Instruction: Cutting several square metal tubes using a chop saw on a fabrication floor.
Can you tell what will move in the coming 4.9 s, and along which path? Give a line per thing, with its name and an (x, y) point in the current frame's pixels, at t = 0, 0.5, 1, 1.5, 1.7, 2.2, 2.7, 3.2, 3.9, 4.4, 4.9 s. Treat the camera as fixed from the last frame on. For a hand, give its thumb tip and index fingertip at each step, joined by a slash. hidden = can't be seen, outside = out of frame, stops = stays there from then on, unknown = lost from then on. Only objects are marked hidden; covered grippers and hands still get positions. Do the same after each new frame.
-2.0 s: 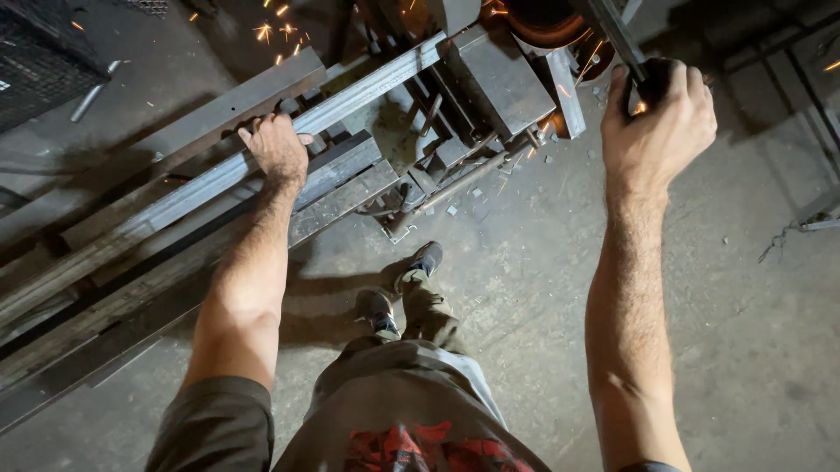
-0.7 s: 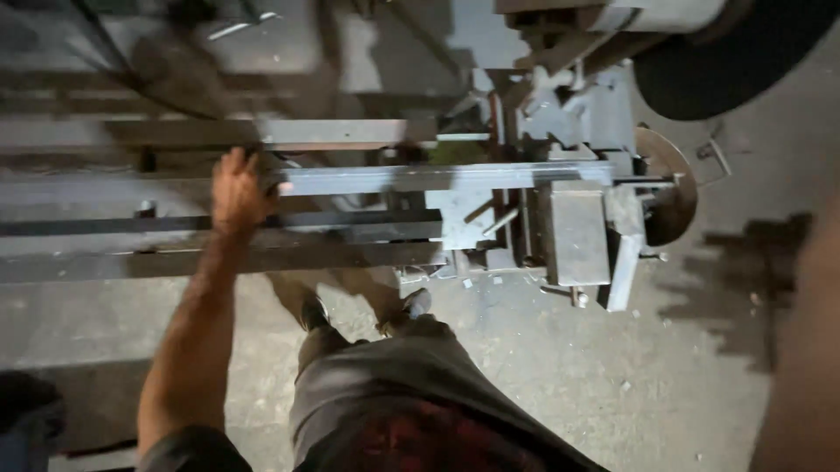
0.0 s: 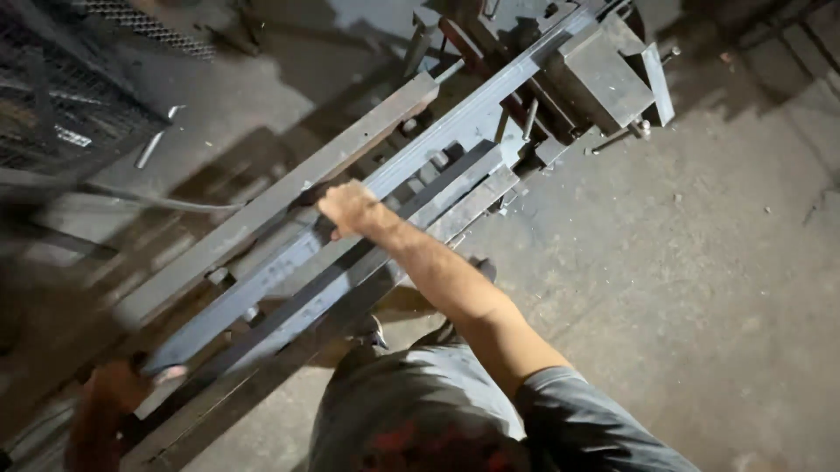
long grey metal tube: (295, 256) (301, 262) (409, 349) (442, 373) (467, 297) (534, 317) (372, 239) (306, 211) (296, 206) (301, 207) (310, 204)
left hand: (156, 342)/(127, 331) (125, 395)/(112, 398) (320, 397)/(303, 422) (491, 379)/(479, 383) (472, 359)/(467, 346) (471, 402)/(431, 357) (212, 412)/(189, 383) (116, 378)/(104, 362) (124, 363)/(114, 348) (134, 357)/(120, 347) (146, 349)/(136, 335)
right hand: (336, 234)/(333, 206) (376, 202)/(371, 181) (577, 255)/(591, 241) (638, 415)/(602, 266) outside (629, 252)/(581, 241) (412, 206)/(413, 197) (314, 198)/(319, 205) (317, 189)/(327, 209) (321, 190)/(338, 208) (324, 192)/(337, 193)

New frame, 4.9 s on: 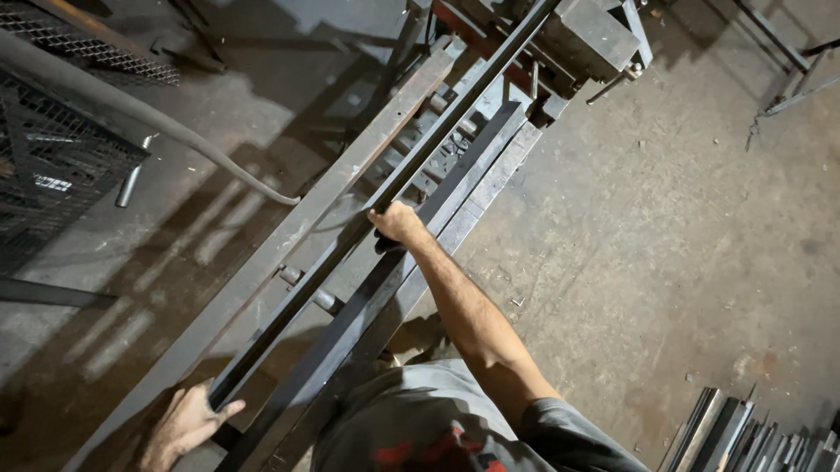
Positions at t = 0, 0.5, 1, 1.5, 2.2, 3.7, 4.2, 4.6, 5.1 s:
long grey metal tube: (357, 229) (361, 232) (366, 233) (362, 237) (378, 209) (393, 225) (388, 202) stops
left hand: (241, 407)/(223, 396) (234, 419)/(219, 403) (235, 418)/(220, 407) (239, 419)/(225, 401) (402, 215)/(365, 191) (475, 134)/(437, 120) (474, 112)/(437, 109) (478, 99)/(440, 100) (478, 97)/(442, 100)
right hand: (368, 214)/(377, 212) (366, 225)/(374, 221) (368, 226)/(377, 225) (363, 225)/(378, 228) (612, 69)/(614, 91) unknown

